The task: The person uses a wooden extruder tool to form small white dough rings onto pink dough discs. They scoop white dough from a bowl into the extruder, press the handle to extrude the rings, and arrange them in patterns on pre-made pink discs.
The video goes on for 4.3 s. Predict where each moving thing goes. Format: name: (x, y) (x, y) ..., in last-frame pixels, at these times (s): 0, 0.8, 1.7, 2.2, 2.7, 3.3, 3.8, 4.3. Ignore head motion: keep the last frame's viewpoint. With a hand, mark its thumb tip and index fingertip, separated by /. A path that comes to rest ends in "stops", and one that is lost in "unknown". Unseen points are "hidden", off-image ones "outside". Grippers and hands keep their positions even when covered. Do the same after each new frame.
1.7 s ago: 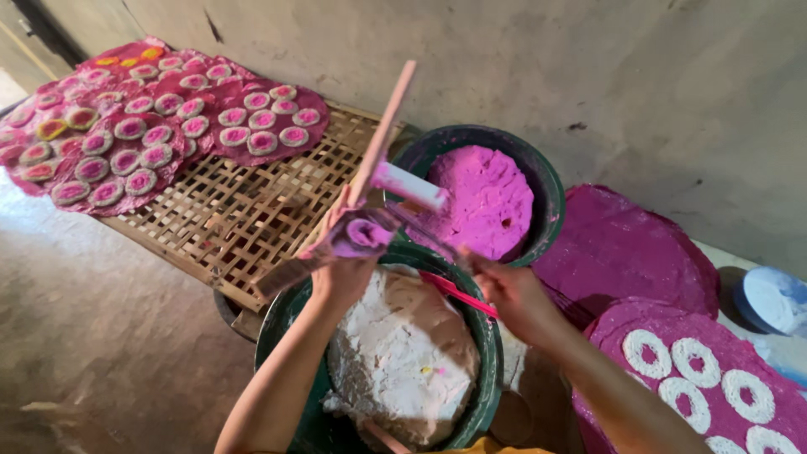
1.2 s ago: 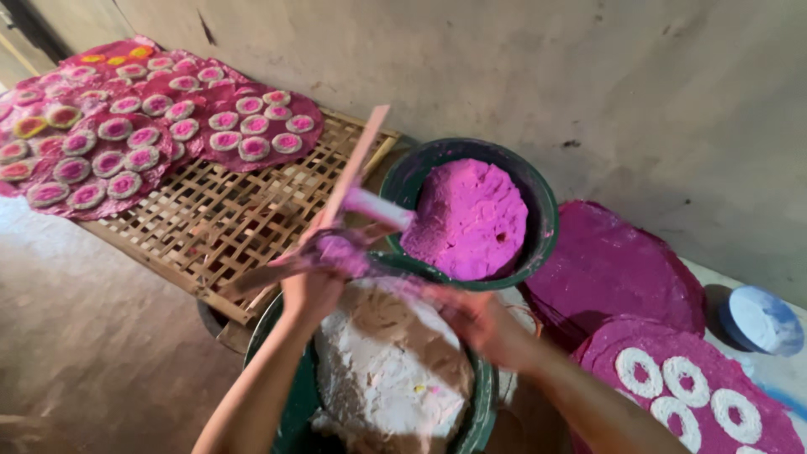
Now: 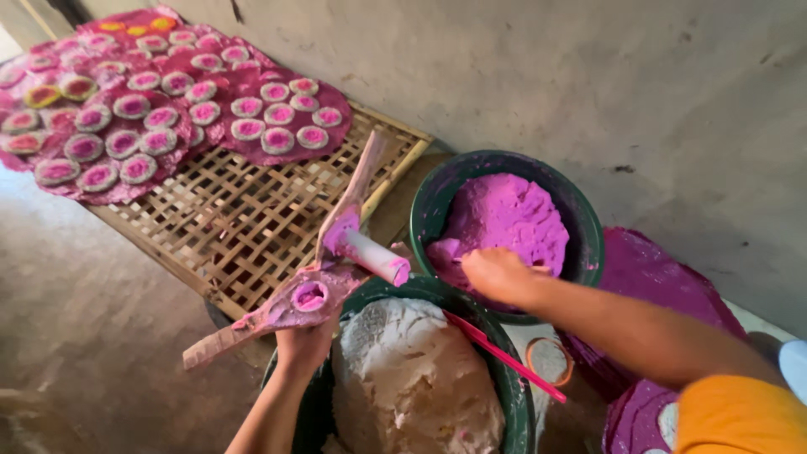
wooden dough extruder press: (318, 284) (429, 297) (463, 361) (458, 366) (429, 352) (404, 309) (404, 283) (453, 315)
wooden-handled spatula: hidden (542, 307) (606, 394) (607, 411) (713, 379) (473, 322) (472, 355) hidden
lump of pink dough: hidden (467, 305) (483, 379) (481, 381) (465, 374) (436, 316) (435, 303) (448, 264)
left hand: (341, 296)/(327, 275) (453, 324)/(434, 278) (487, 390)/(481, 340) (478, 392)/(481, 335) (455, 370)/(455, 316) (431, 315)/(424, 287) (424, 292)/(408, 258) (455, 384)/(464, 352)
right hand: (477, 270)/(480, 273) (577, 326)/(548, 304) (540, 426)/(527, 399) (537, 424)/(522, 386) (600, 430)/(572, 401) (494, 375)/(485, 334) (494, 384)/(490, 346) (550, 293)/(553, 250)

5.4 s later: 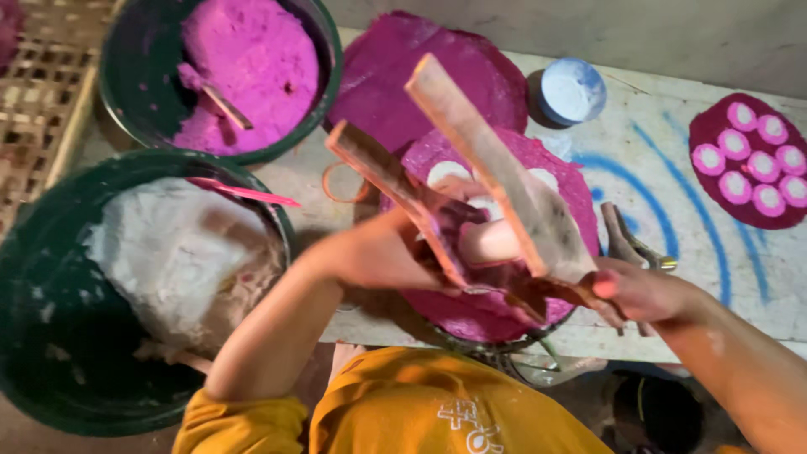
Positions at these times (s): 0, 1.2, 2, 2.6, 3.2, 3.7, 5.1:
wooden dough extruder press: (498, 240) (513, 205) (492, 157) (487, 148) (521, 176) (512, 180) (606, 196)
left hand: (448, 285)/(473, 216) (412, 120)/(439, 129) (386, 67)/(414, 69) (398, 63)/(419, 74) (442, 99)/(462, 105) (447, 95)/(466, 107) (534, 112)/(551, 127)
right hand: (581, 288)/(516, 264) (580, 238)/(545, 244) (564, 177)/(529, 208) (537, 163)/(529, 206) (578, 196)/(561, 230) (564, 210)/(551, 230) (660, 214)/(645, 250)

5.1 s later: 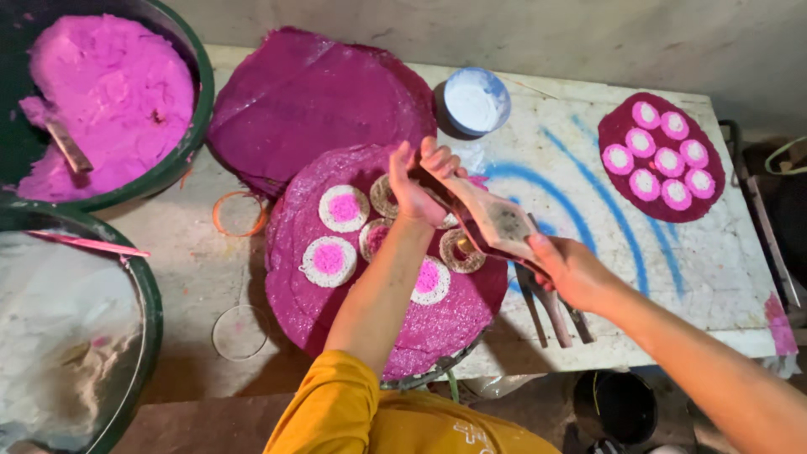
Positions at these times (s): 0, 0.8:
wooden dough extruder press: (484, 222) (471, 175)
left hand: (406, 143)/(424, 158) (394, 96)/(413, 113)
right hand: (535, 236)/(530, 271) (515, 190)/(507, 206)

